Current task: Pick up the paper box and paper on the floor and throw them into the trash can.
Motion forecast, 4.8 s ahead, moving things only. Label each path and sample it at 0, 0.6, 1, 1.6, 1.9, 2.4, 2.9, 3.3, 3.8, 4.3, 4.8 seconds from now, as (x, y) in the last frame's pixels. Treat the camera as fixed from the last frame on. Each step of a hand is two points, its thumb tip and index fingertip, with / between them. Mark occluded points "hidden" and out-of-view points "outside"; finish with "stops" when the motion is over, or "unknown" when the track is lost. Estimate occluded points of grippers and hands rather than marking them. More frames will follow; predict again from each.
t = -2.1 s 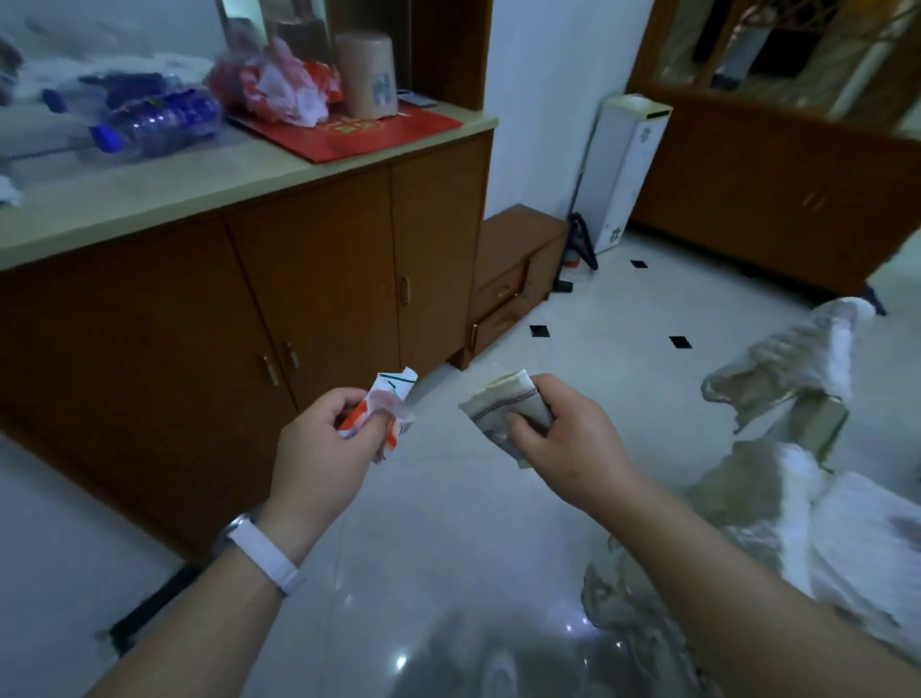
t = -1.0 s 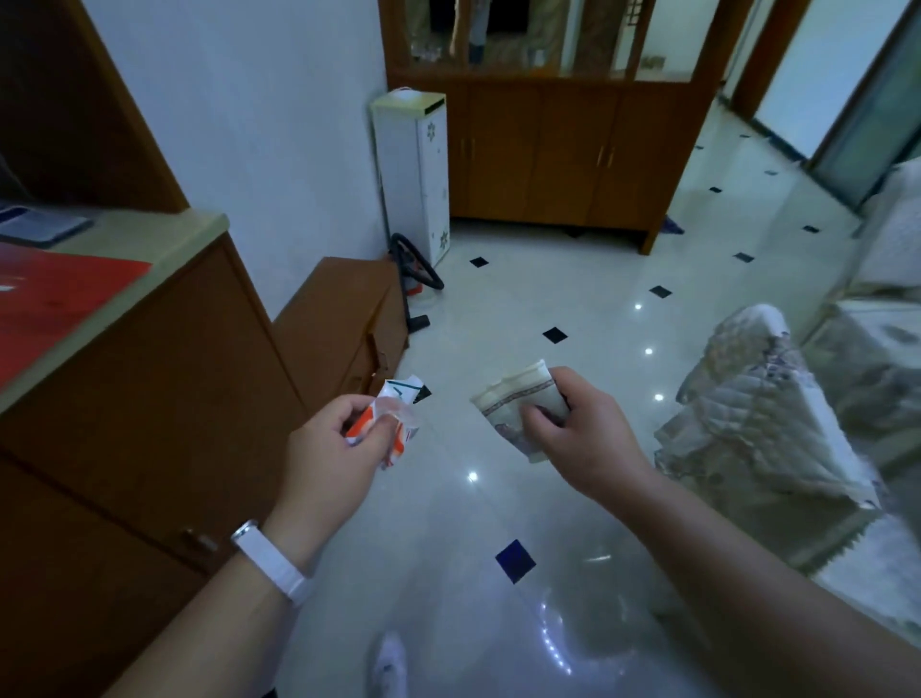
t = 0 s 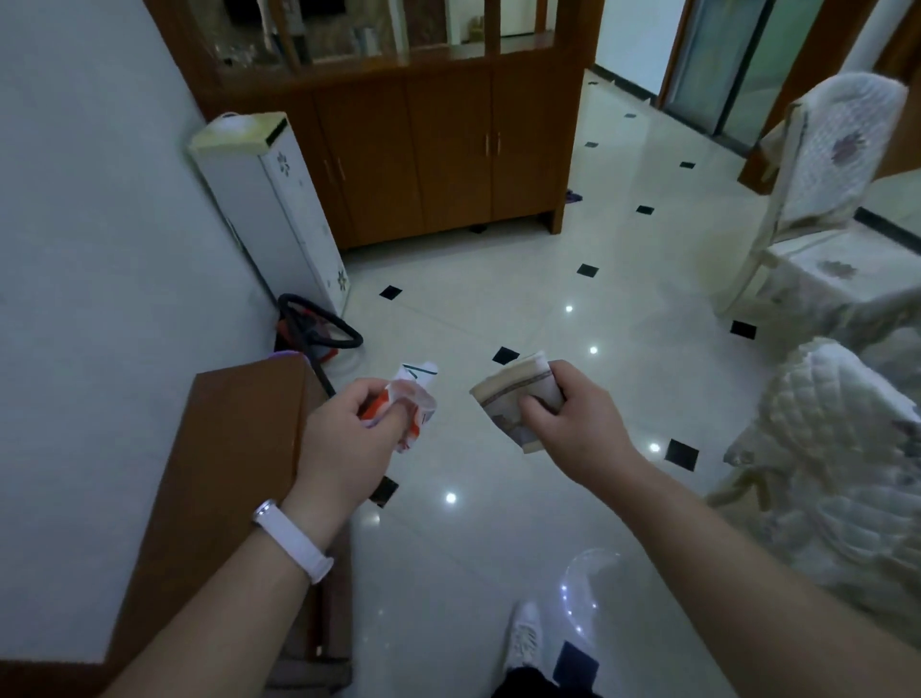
crumpled white, orange and green paper box: (403, 402) (478, 224) (490, 149) (545, 115) (582, 89) (617, 73) (641, 42) (687, 47) (749, 28) (796, 16) (841, 10)
folded printed paper: (517, 400) (561, 234) (557, 164) (591, 122) (627, 102) (659, 83) (682, 48) (722, 59) (786, 33) (827, 15) (862, 13)
left hand: (406, 399)/(410, 405) (479, 221)/(482, 228) (492, 148)/(495, 153) (545, 113)/(547, 116) (583, 89)/(584, 89) (617, 73)/(619, 72) (641, 43)/(641, 42) (686, 48)/(686, 49) (750, 24)/(749, 32) (798, 14)/(797, 18) (844, 8)/(839, 13)
right hand: (531, 401)/(534, 403) (570, 229)/(570, 227) (561, 155)/(561, 154) (595, 115)/(594, 114) (631, 96)/(631, 94) (663, 77)/(662, 76) (684, 42)/(685, 42) (724, 55)/(724, 55) (790, 28)/(790, 29) (830, 15)/(829, 9) (864, 14)/(864, 8)

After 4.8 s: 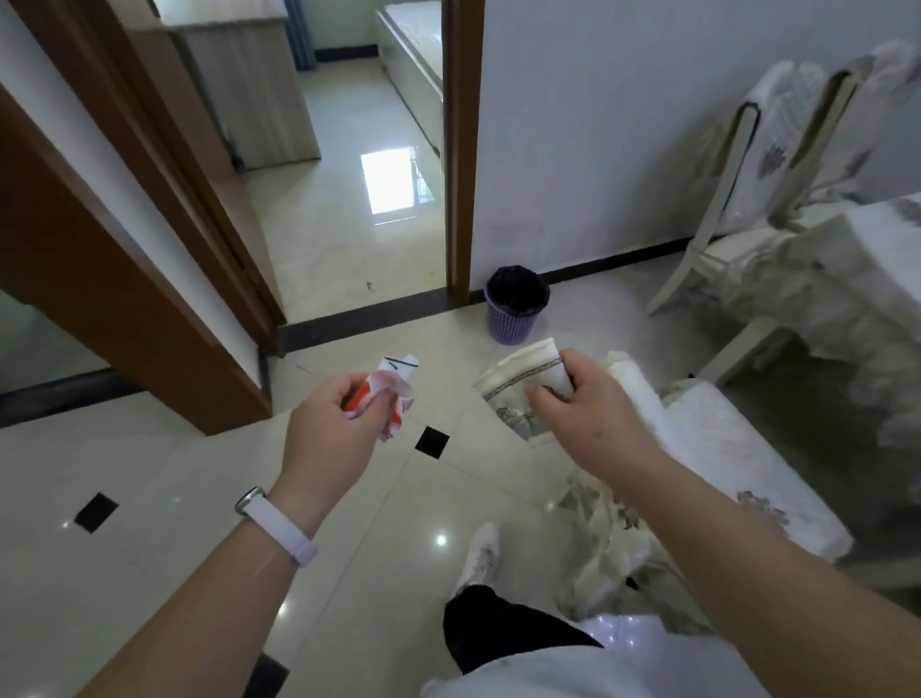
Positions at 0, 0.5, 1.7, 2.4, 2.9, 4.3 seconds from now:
crumpled white, orange and green paper box: (384, 391) (413, 203) (470, 411) (470, 411) (470, 411) (508, 315)
folded printed paper: (524, 387) (485, 218) (546, 160) (535, 243) (508, 296) hidden
left hand: (389, 384)/(392, 399) (416, 198)/(419, 203) (505, 153)/(507, 149) (509, 250)/(509, 249) (477, 341)/(473, 342) (517, 273)/(515, 275)
right hand: (532, 384)/(529, 381) (491, 212)/(489, 206) (549, 163)/(550, 161) (537, 246)/(539, 246) (515, 295)/(519, 297) (551, 275)/(557, 278)

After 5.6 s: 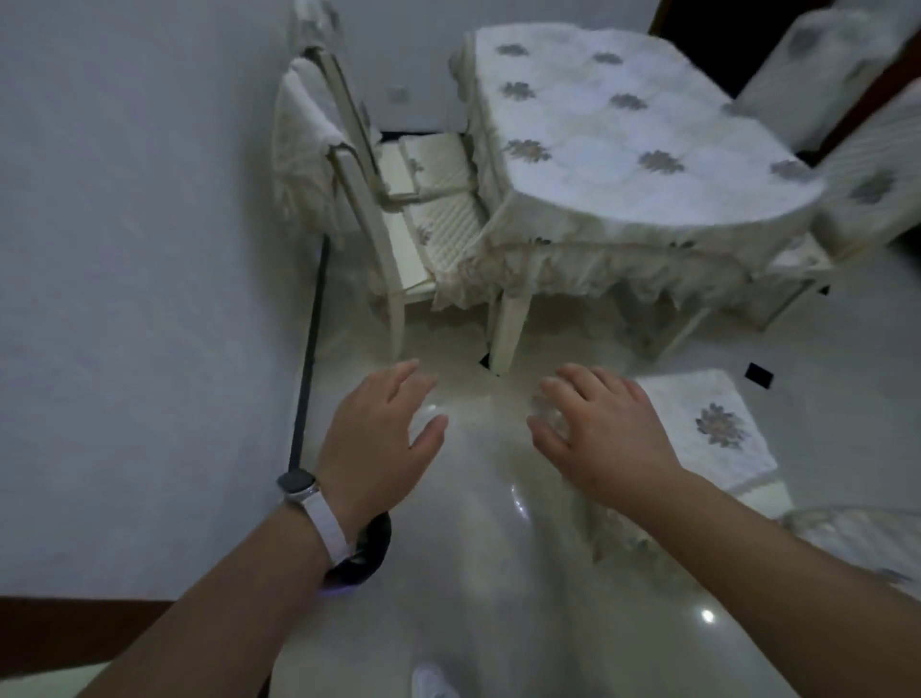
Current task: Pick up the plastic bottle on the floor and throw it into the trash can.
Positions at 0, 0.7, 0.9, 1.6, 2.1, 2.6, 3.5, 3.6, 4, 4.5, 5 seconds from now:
left hand: (440, 417)/(432, 382) outside outside outside outside outside outside outside outside outside outside
right hand: (537, 418)/(549, 393) outside outside outside outside outside outside outside outside outside outside

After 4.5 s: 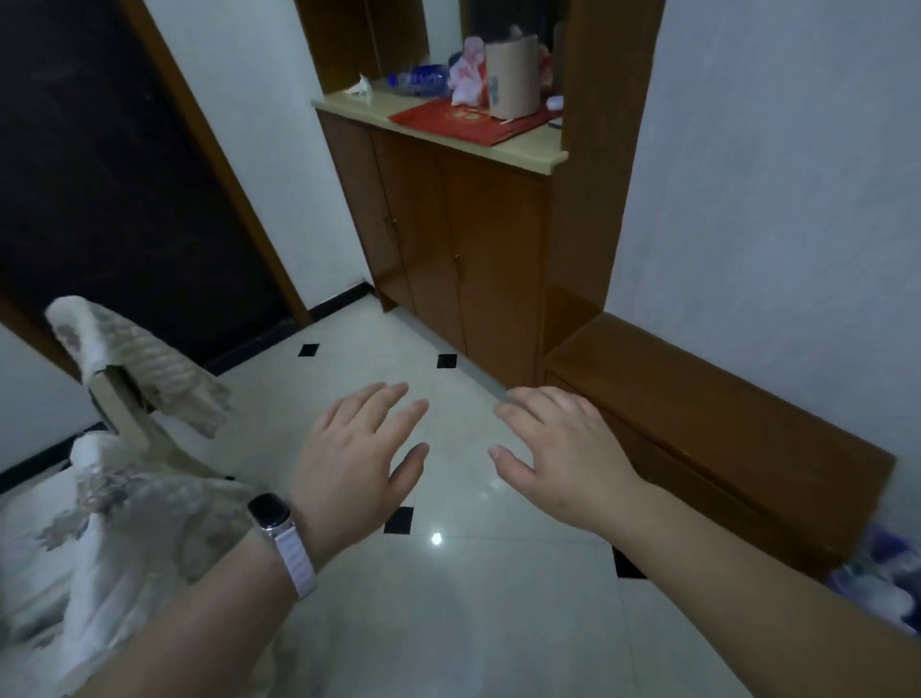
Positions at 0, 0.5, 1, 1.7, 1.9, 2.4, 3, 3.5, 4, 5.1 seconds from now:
left hand: (418, 446)/(415, 410) (348, 311)/(347, 299) (312, 238)/(312, 231) (270, 182)/(261, 182) (243, 185)/(234, 185) (163, 187)/(157, 186) (79, 208)/(68, 207) (4, 211)/outside outside outside
right hand: (498, 449)/(503, 418) (399, 306)/(405, 294) (345, 232)/(352, 227) (300, 179)/(299, 179) (272, 177)/(270, 178) (185, 175)/(183, 175) (96, 187)/(91, 193) (12, 188)/outside outside outside

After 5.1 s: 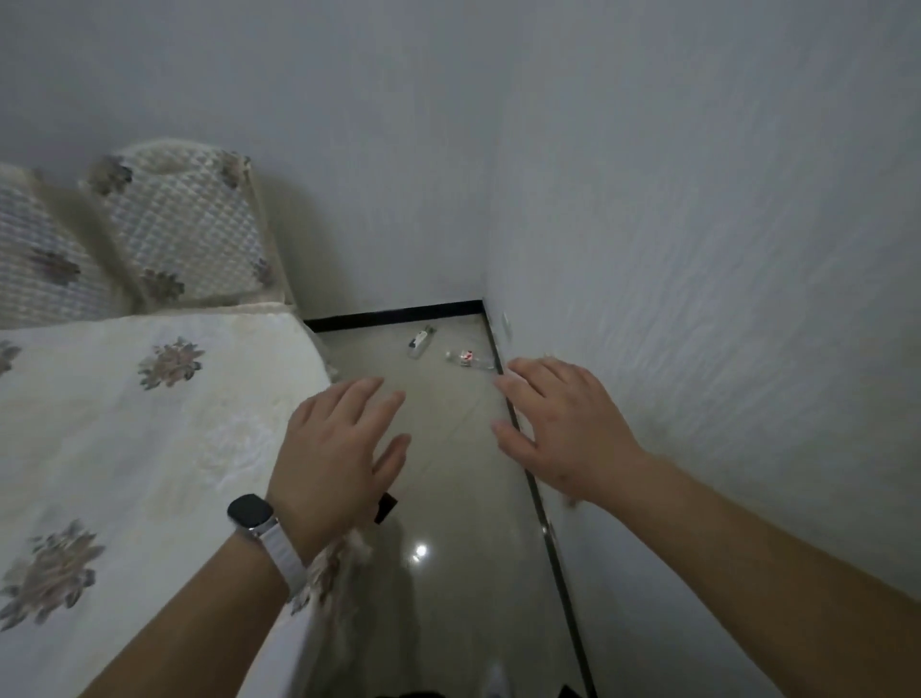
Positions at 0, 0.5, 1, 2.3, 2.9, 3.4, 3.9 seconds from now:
plastic bottle with green and white label: (420, 341) (420, 341) (420, 341) (420, 341) (426, 338) (428, 325) (415, 249)
clear plastic bottle with red and white label: (469, 360) (469, 360) (469, 360) (469, 360) (469, 359) (465, 340) (451, 262)
left hand: (400, 438)/(390, 404) (395, 273)/(392, 262) (395, 208)/(394, 200) (421, 300)/(414, 302) (432, 343)/(418, 337) (433, 331)/(424, 328) (422, 256)/(412, 250)
right hand: (503, 420)/(508, 387) (451, 275)/(459, 259) (439, 199)/(450, 196) (453, 296)/(462, 293) (468, 363)/(474, 353) (463, 344)/(470, 339) (445, 266)/(453, 263)

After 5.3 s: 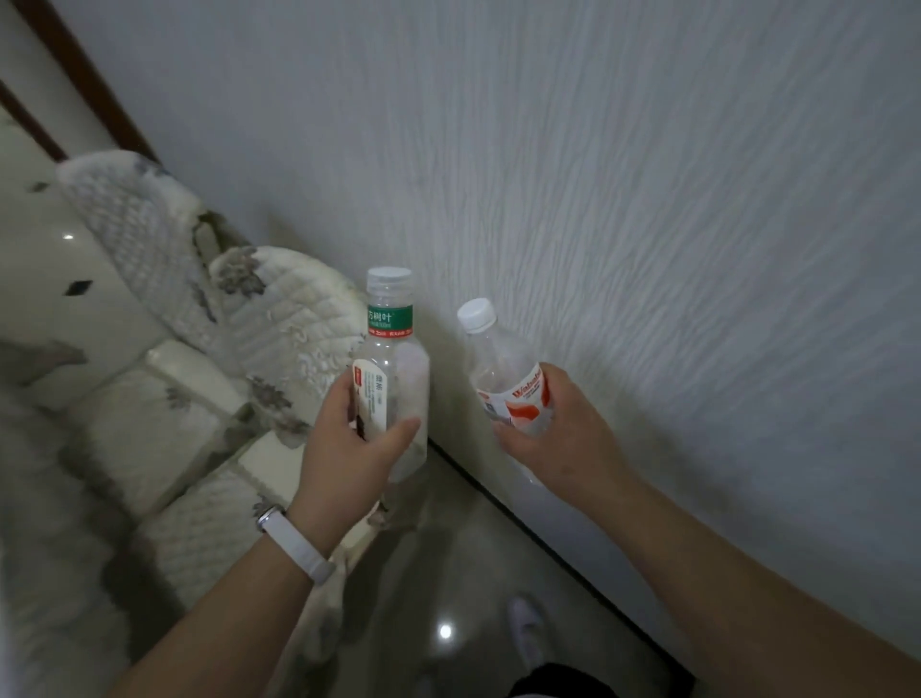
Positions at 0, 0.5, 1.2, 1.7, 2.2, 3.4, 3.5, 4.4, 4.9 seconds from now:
plastic bottle with green and white label: (390, 381) (173, 519) hidden hidden hidden hidden hidden hidden hidden
clear plastic bottle with red and white label: (514, 393) (318, 418) outside hidden hidden hidden hidden hidden hidden
left hand: (418, 422)/(385, 371) (245, 540)/(167, 514) unknown
right hand: (490, 425)/(514, 385) (315, 465)/(311, 407) outside unknown

